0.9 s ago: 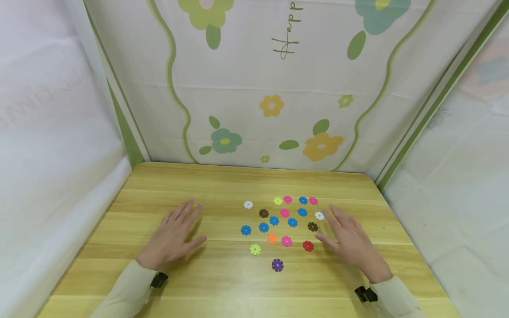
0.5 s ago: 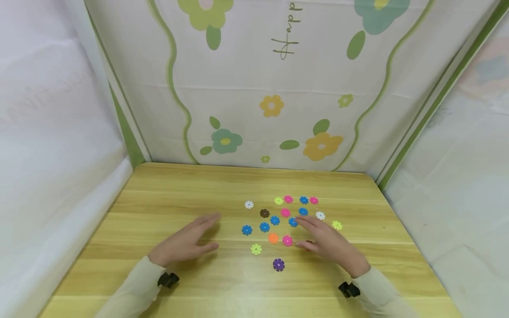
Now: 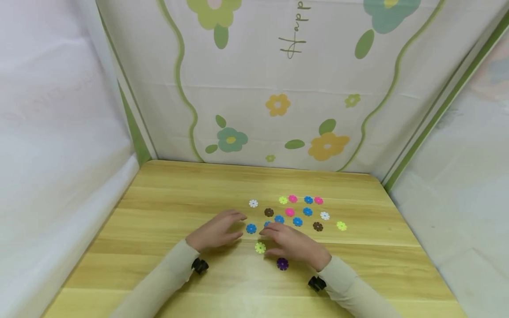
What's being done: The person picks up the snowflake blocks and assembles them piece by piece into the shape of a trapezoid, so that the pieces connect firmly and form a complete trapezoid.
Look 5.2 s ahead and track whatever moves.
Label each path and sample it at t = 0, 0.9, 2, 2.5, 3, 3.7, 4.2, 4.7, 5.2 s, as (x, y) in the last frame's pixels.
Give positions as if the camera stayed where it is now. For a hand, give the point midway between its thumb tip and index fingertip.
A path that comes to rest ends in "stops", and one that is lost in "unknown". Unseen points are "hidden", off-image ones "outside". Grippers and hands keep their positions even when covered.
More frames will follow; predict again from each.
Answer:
blue snowflake block: (251, 229) (252, 229) (253, 233) (252, 235) (254, 239) stops
yellow-green snowflake block: (260, 248) (259, 248) (267, 225) (264, 229) (260, 234) (258, 236) (261, 234) stops
left hand: (244, 228) (252, 232) (252, 233) (253, 234) (254, 237) (255, 237) (262, 239) stops
right hand: (263, 247) (257, 252) (271, 228) (266, 232) (263, 237) (260, 241) (264, 239) (279, 237) (277, 243)

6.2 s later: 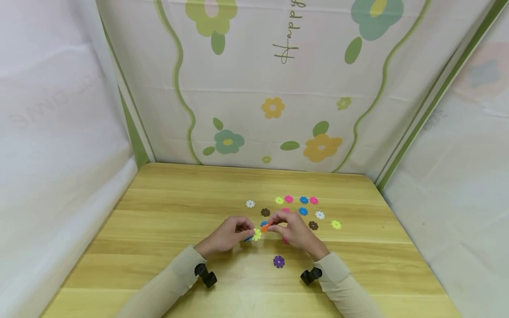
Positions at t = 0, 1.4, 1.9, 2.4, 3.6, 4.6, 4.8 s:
pink snowflake block: (285, 241) (285, 241) (285, 241) (287, 239) (270, 224) (266, 227) (265, 228)
left hand: (254, 235) (261, 234) (270, 235) (265, 235) stops
right hand: (267, 231) (268, 235) (272, 234) (287, 242) (271, 225) (268, 228) (267, 230)

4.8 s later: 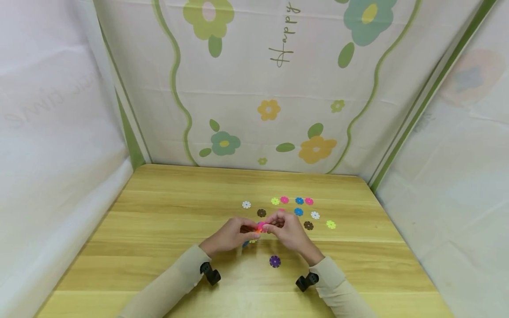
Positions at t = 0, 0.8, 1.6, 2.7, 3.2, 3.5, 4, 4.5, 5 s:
blue snowflake block: (246, 245) (243, 248) (242, 248) (237, 248) (241, 249) (244, 250) (242, 251) (238, 251) (238, 253)
yellow-green snowflake block: (253, 241) (249, 241) (247, 241) (243, 241) (246, 243) (249, 244) (248, 246) (243, 245) (243, 246)
orange snowflake block: (258, 231) (254, 235) (252, 235) (248, 234) (251, 236) (253, 238) (253, 239) (248, 239) (248, 239)
pink snowflake block: (262, 227) (260, 229) (258, 229) (254, 229) (257, 230) (257, 233) (260, 235) (254, 234) (254, 234)
purple snowflake block: (275, 261) (275, 261) (275, 260) (261, 220) (261, 223) stops
left hand: (262, 235) (261, 230) (257, 229) (254, 228) (257, 230) (260, 227) (266, 229) (263, 228) (262, 228)
right hand: (263, 229) (269, 241) (275, 263) (262, 220) (262, 223) (264, 226) (271, 228) (301, 241) (304, 247)

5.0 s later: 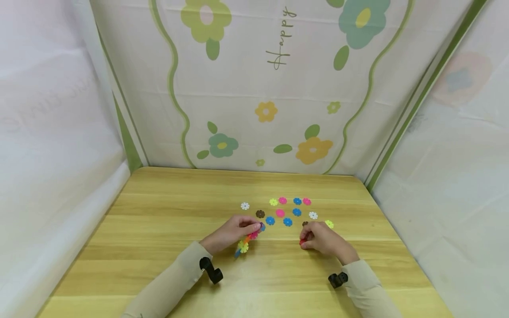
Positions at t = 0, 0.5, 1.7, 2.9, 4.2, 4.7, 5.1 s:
blue snowflake block: (238, 254) (238, 253) (240, 254) (236, 262) (232, 264) stops
yellow-green snowflake block: (243, 246) (243, 246) (245, 247) (240, 253) (237, 255) stops
orange snowflake block: (247, 239) (247, 239) (250, 240) (245, 245) (242, 248) stops
pink snowflake block: (254, 235) (254, 235) (255, 237) (249, 238) (246, 240) stops
purple snowflake block: (261, 227) (261, 226) (263, 227) (254, 230) (251, 233) stops
red snowflake block: (303, 243) (305, 245) (270, 221) (259, 224) (256, 226) (258, 229) (259, 230)
blue snowflake block: (263, 228) (263, 228) (263, 228) (263, 228) (269, 218) (266, 220) (265, 221)
right hand: (302, 246) (305, 248) (269, 220) stops

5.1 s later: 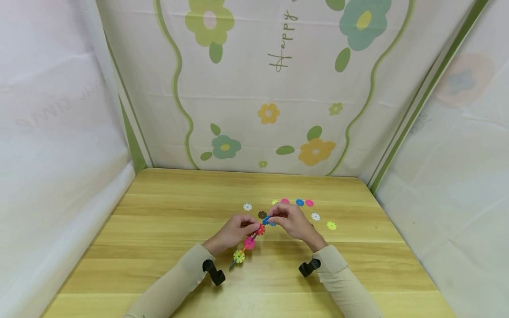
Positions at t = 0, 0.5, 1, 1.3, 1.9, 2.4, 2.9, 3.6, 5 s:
blue snowflake block: (232, 265) (233, 265) (231, 265) (235, 263) (237, 266) (237, 266) (236, 266) (232, 255) (231, 251)
left hand: (260, 230) (261, 229) (261, 231) (264, 230) (265, 224) (265, 225) (255, 223) (249, 236) (251, 234)

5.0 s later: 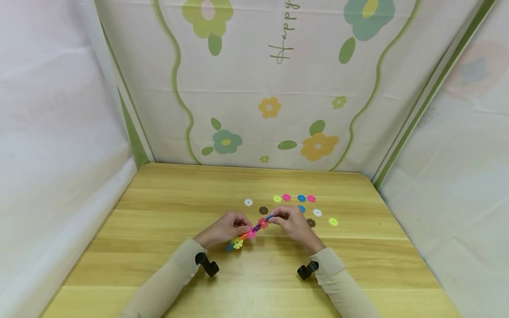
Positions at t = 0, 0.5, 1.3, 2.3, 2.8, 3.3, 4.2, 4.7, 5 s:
blue snowflake block: (230, 247) (230, 248) (233, 247) (230, 257) (229, 255) (229, 254) (225, 261) (218, 263) (217, 265)
yellow-green snowflake block: (237, 243) (238, 242) (240, 242) (236, 251) (236, 249) (235, 248) (231, 253) (225, 254) (224, 255)
orange snowflake block: (244, 237) (243, 237) (246, 237) (243, 244) (242, 243) (241, 242) (237, 245) (230, 246) (230, 248)
pink snowflake block: (251, 233) (250, 232) (253, 231) (248, 239) (248, 238) (247, 238) (243, 239) (237, 241) (236, 242)
purple snowflake block: (257, 228) (256, 228) (259, 227) (255, 232) (254, 232) (253, 231) (249, 233) (243, 234) (242, 235)
red snowflake block: (263, 223) (262, 223) (266, 222) (261, 227) (260, 227) (259, 228) (255, 228) (249, 229) (248, 230)
blue snowflake block: (270, 217) (269, 218) (273, 216) (267, 221) (266, 221) (266, 222) (262, 221) (256, 221) (255, 223)
left hand: (251, 231) (249, 229) (252, 221) (265, 222) (265, 221) (265, 223) (261, 224) (254, 225) (254, 226)
right hand: (268, 221) (268, 222) (271, 222) (266, 225) (265, 225) (265, 225) (289, 217) stops

